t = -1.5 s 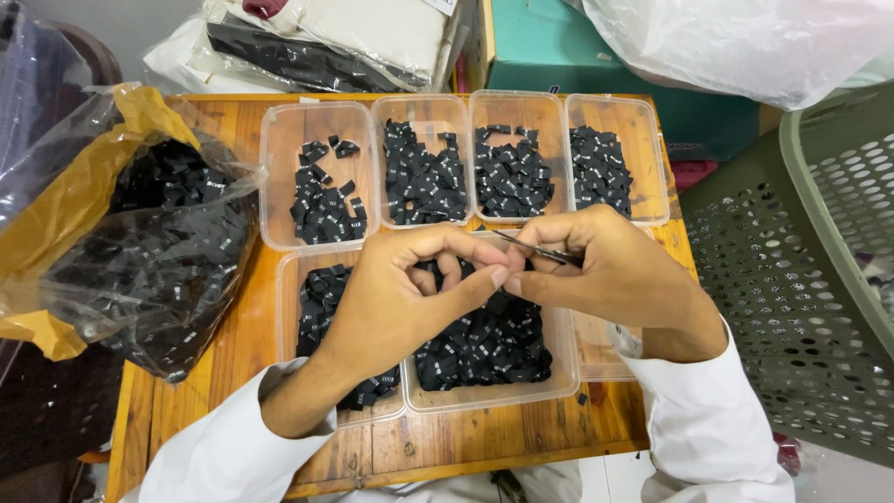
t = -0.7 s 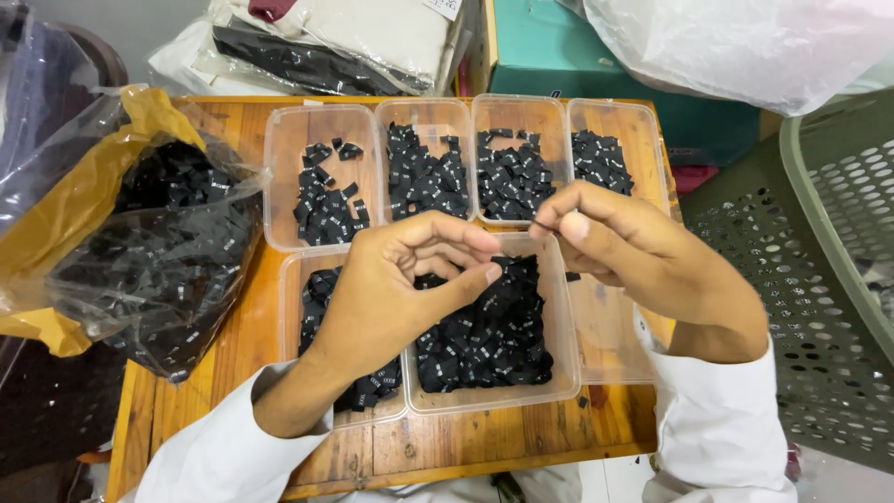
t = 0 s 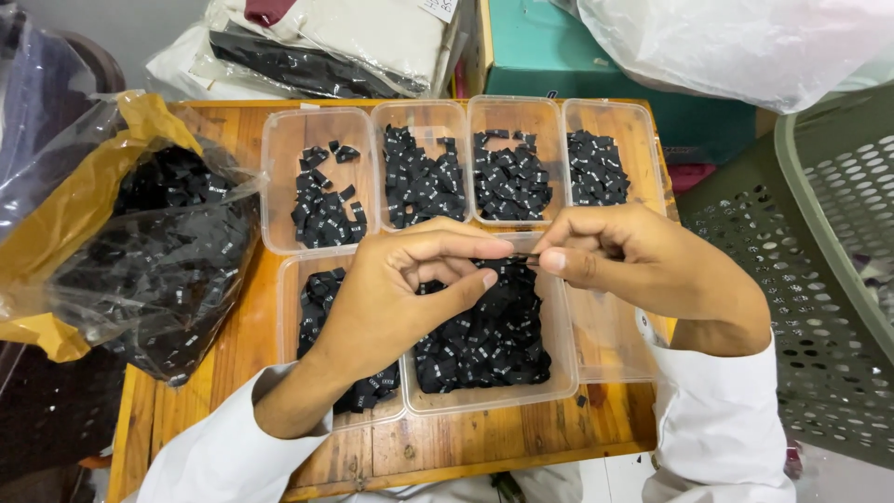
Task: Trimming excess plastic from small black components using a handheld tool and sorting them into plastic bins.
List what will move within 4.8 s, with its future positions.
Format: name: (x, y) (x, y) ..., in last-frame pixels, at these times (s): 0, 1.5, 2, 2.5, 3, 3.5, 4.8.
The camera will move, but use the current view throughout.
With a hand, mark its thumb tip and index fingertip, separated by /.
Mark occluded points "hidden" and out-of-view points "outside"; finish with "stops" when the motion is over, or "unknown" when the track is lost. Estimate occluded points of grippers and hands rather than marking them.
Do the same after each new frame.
black thread snips: (566, 256) (563, 250) (562, 244) (558, 244) (560, 243) (556, 232) (554, 251)
right hand: (546, 258)/(537, 279) (548, 256)/(545, 274) (511, 274)/(514, 278) (506, 267)/(515, 279) (509, 262)/(513, 276) (573, 231)/(541, 245) (510, 276)/(505, 272)

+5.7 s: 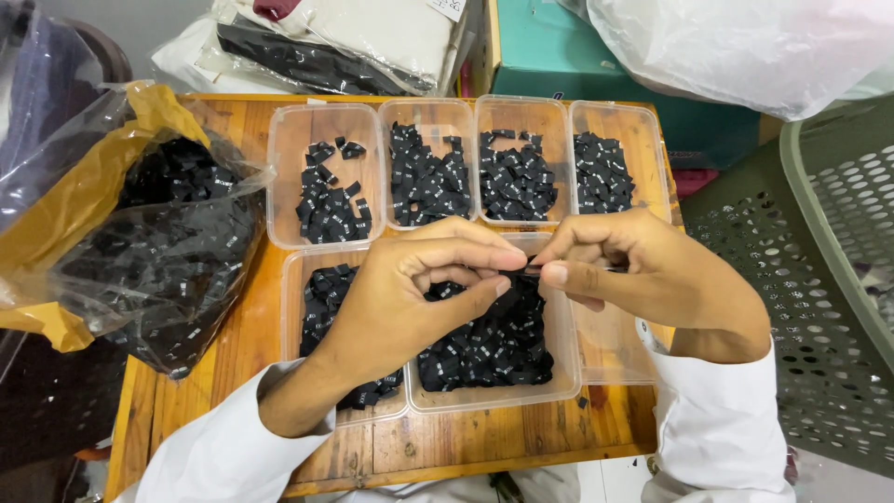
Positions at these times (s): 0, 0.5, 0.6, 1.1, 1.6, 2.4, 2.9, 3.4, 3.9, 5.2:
black thread snips: (576, 265) (575, 265) (575, 265) (576, 264) (586, 240) (611, 213) (619, 216) (592, 231) (563, 240) (606, 181)
small black size tag: (520, 272) (520, 274) (520, 275) (522, 274) (522, 267) (555, 240) (565, 242) (538, 247) (512, 256) (565, 192)
left hand: (505, 285)/(522, 259) (504, 289)/(521, 266) (505, 288)/(523, 265) (506, 287)/(523, 264) (502, 282)/(519, 246) (462, 336)/(477, 333) (452, 399)/(417, 409) (517, 287)/(529, 239) (506, 277)/(503, 273) (440, 308)/(460, 308)
right hand: (547, 272)/(545, 291) (544, 277)/(543, 293) (543, 276)/(545, 294) (542, 275)/(545, 293) (540, 279)/(524, 261) (567, 231)/(573, 246) (577, 231)/(579, 246) (551, 238)/(546, 255) (520, 243)/(529, 266) (579, 183)/(573, 200)

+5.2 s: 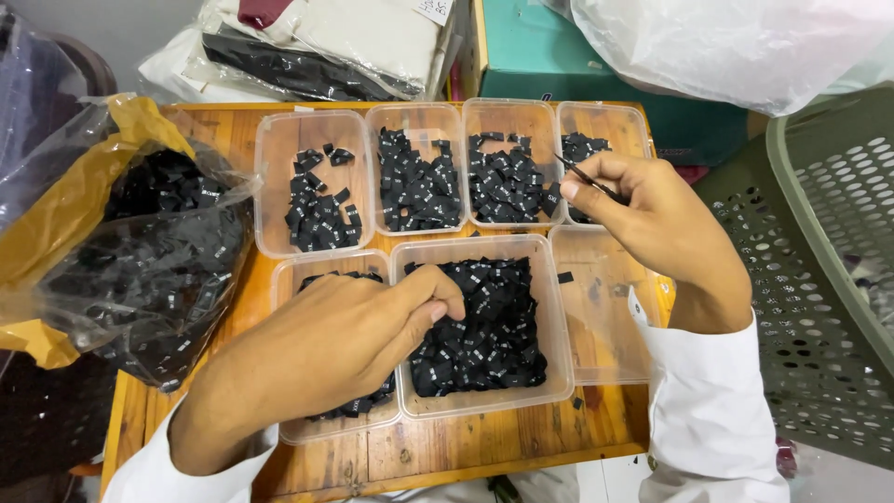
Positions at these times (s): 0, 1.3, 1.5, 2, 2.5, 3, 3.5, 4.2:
black thread snips: (594, 183) (543, 173) (518, 200) (567, 169) (731, 131) (683, 161) (674, 166) (701, 163)
left hand: (430, 315)/(451, 314) (414, 301)/(425, 295) (411, 298)/(423, 292) (386, 272)/(404, 273) (280, 218)/(297, 202) (369, 239)/(390, 229) (383, 268)/(390, 230) (378, 261)/(385, 221)
right hand: (567, 185)/(562, 202) (518, 178)/(518, 178) (494, 212)/(531, 227) (529, 175)/(552, 205) (700, 132)/(737, 161) (652, 179)/(683, 179) (649, 191)/(679, 180) (661, 177)/(686, 192)

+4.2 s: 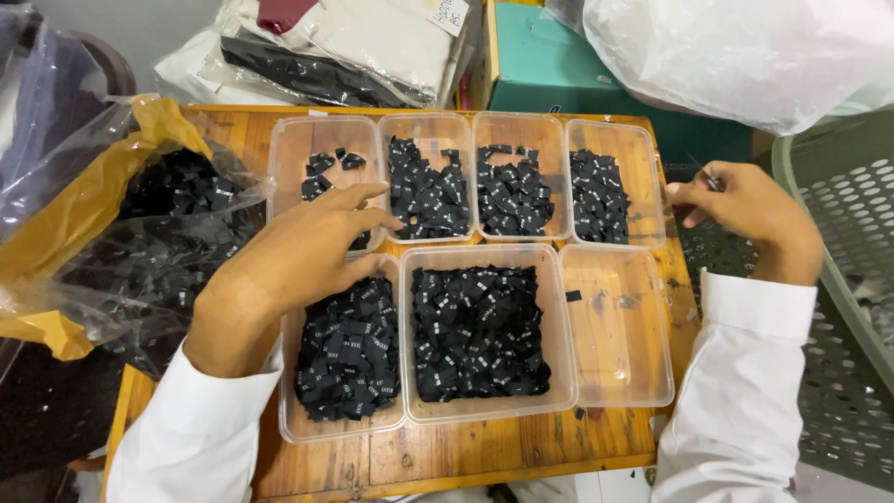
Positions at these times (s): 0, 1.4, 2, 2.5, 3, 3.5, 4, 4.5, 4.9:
black thread snips: (708, 177) (696, 294) (678, 287) (670, 272) (666, 271) (624, 277) (571, 299) (569, 284) (560, 287)
small black size tag: hidden hidden hidden hidden (460, 305) (482, 264) (496, 290) (507, 276) (511, 278)
left hand: (389, 264)/(397, 225) (430, 310)/(425, 318) (476, 295)/(469, 317) (474, 295)/(465, 320) (471, 315)/(472, 317) (473, 270)/(484, 264) (485, 298)/(506, 281) (504, 290)/(485, 260) (507, 292)/(486, 270)
right hand: (668, 190)/(692, 206) (638, 315)/(699, 308) (628, 305)/(684, 312) (620, 294)/(683, 302) (622, 292)/(688, 292) (586, 292)/(607, 284) (544, 306)/(534, 286) (539, 296)/(518, 266) (530, 299)/(517, 282)

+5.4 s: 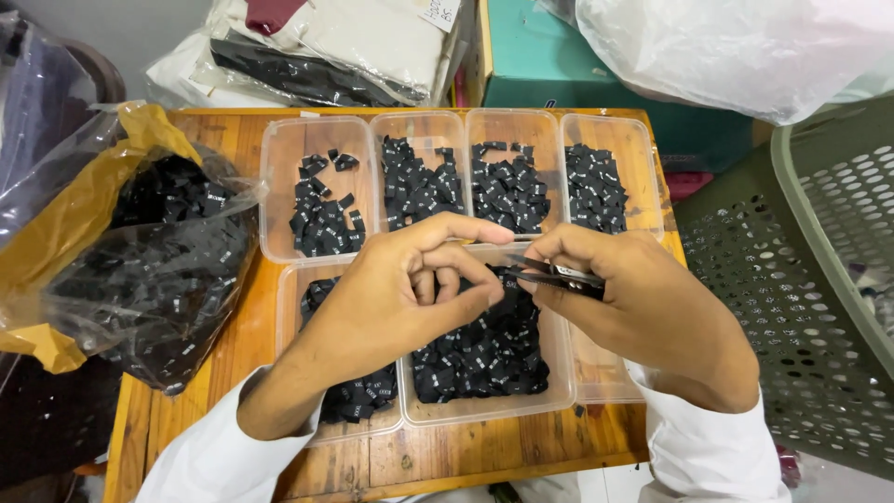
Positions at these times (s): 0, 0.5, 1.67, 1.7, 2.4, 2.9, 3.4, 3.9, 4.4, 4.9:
black thread snips: (559, 277) (557, 276) (560, 278) (559, 278) (570, 275) (582, 259) (576, 271) (579, 276) stops
left hand: (499, 292)/(509, 242) (500, 293)/(512, 265) (502, 294)/(503, 286) (502, 293)/(504, 285) (504, 306)/(504, 306) (501, 282)/(498, 286) (504, 290)/(494, 297) (506, 295)/(499, 297) stops
right hand: (530, 289)/(525, 282) (531, 291)/(519, 278) (518, 296)/(514, 275) (520, 295)/(518, 284) (529, 291)/(526, 275) (547, 265)/(536, 247) (552, 270)/(530, 282) (548, 277)/(519, 289) (546, 281)/(519, 294) (546, 285)/(523, 297)

